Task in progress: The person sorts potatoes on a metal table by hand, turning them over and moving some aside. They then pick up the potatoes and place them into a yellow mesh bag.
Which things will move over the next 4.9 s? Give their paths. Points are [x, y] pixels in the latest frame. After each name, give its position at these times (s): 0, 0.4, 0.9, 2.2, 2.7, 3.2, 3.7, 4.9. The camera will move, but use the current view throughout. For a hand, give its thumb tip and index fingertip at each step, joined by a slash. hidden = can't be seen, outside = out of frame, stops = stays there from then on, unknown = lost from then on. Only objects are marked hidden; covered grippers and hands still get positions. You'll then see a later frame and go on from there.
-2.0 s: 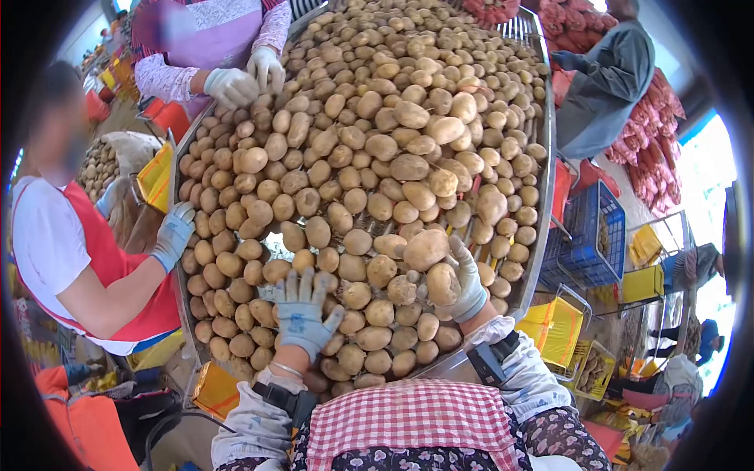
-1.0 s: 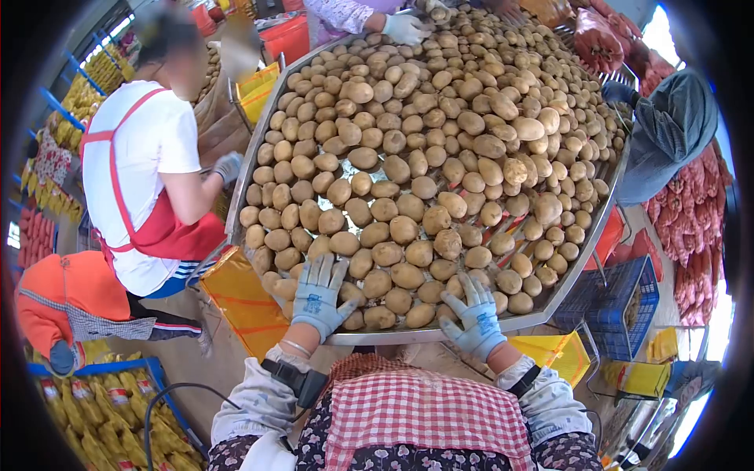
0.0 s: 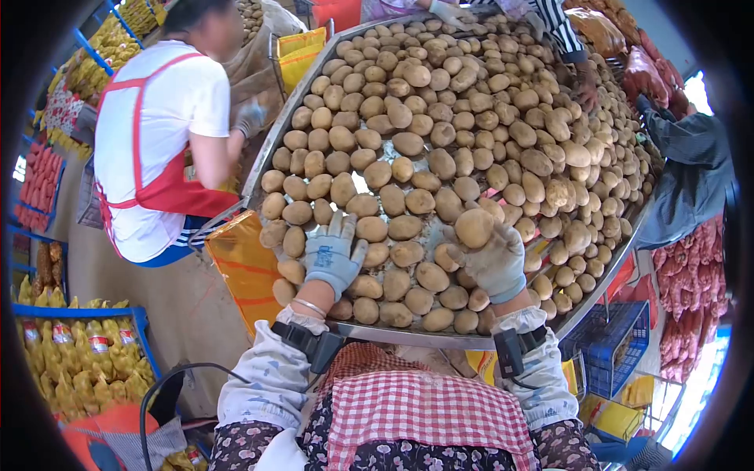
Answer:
handful of potatoes: [474, 227] [503, 284] [503, 312] [492, 204] [483, 214] [489, 219] [491, 213] [501, 255]
left hand: [364, 247]/[353, 217] [389, 263]/[383, 231] [457, 280]/[442, 259] [392, 156]/[387, 128] [357, 142]/[354, 120] [372, 142]/[362, 123] [355, 95]/[345, 87] [504, 226]/[512, 199]
right hand: [501, 223]/[470, 212] [504, 264]/[496, 265] [509, 280]/[492, 269] [476, 207]/[491, 194] [494, 192]/[481, 193] [483, 217]/[478, 200] [489, 209]/[506, 194] [535, 246]/[504, 230]

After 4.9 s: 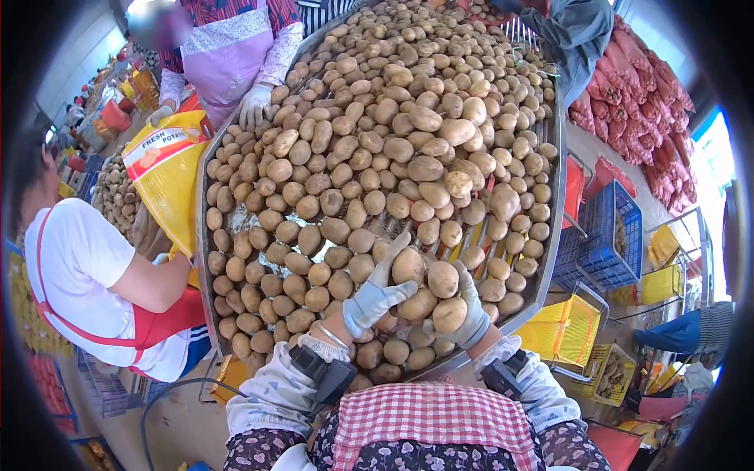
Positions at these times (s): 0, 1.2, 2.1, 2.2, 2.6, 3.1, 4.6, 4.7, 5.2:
handful of potatoes: [428, 291] [599, 339] hidden hidden hidden hidden hidden hidden hidden
oval light brown potato: hidden hidden hidden hidden [364, 215] [377, 258] [386, 211] stops
left hand: [411, 272]/[408, 237] [507, 287]/[511, 258] [326, 241]/[316, 219] [295, 192]/[284, 165] [328, 201]/[319, 172] [309, 219]/[297, 198] [239, 195]/[233, 202] [226, 176]/[223, 181] [248, 165]/[226, 168]
right hand: [456, 260]/[420, 264] [607, 331]/[598, 329] [430, 288]/[432, 264] [435, 270]/[433, 254] [393, 205]/[373, 205] [367, 236]/[356, 240] [384, 212]/[387, 201] stops

